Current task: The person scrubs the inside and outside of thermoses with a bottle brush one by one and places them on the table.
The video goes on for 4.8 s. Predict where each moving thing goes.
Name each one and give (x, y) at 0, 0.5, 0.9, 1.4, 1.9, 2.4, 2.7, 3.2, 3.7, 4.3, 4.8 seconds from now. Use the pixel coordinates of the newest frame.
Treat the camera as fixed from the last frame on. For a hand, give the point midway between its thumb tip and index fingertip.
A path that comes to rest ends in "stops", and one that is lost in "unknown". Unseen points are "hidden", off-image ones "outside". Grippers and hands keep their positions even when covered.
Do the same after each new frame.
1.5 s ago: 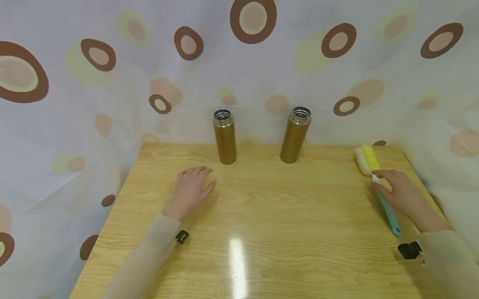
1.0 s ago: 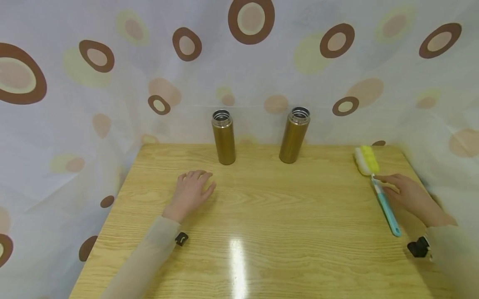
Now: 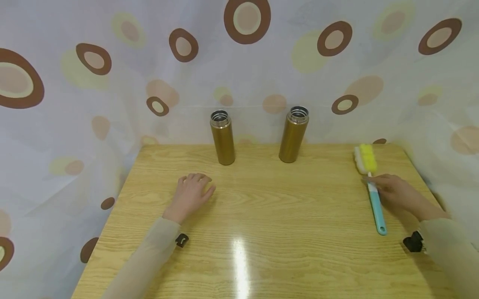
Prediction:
bottle brush with yellow sponge and teal handle: (372, 187) (368, 188) (375, 178) (393, 168) (402, 157) (400, 156) (403, 156) (389, 159) (377, 161) (360, 161) (347, 162)
left hand: (220, 182) (219, 183) (221, 184) (219, 184) (218, 185) (217, 187) (218, 183) (222, 182) (223, 180) (221, 166) (220, 154)
right hand: (369, 183) (368, 186) (372, 175) (381, 164) (388, 161) (391, 157) (397, 155) (391, 157) (385, 153) (371, 150) (360, 146)

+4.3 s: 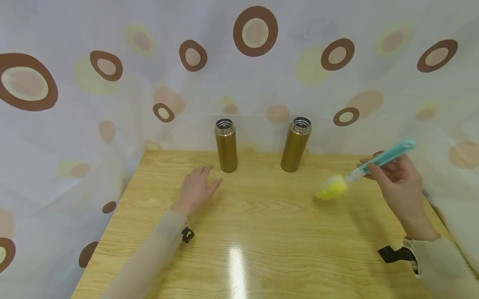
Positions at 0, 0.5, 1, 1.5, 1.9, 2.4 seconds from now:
bottle brush with yellow sponge and teal handle: (362, 170) (351, 171) (343, 170) (338, 172) stops
left hand: (224, 172) (223, 160) (225, 148) (230, 141) (232, 140) (237, 146)
right hand: (372, 160) (362, 156) (357, 157) (354, 158) stops

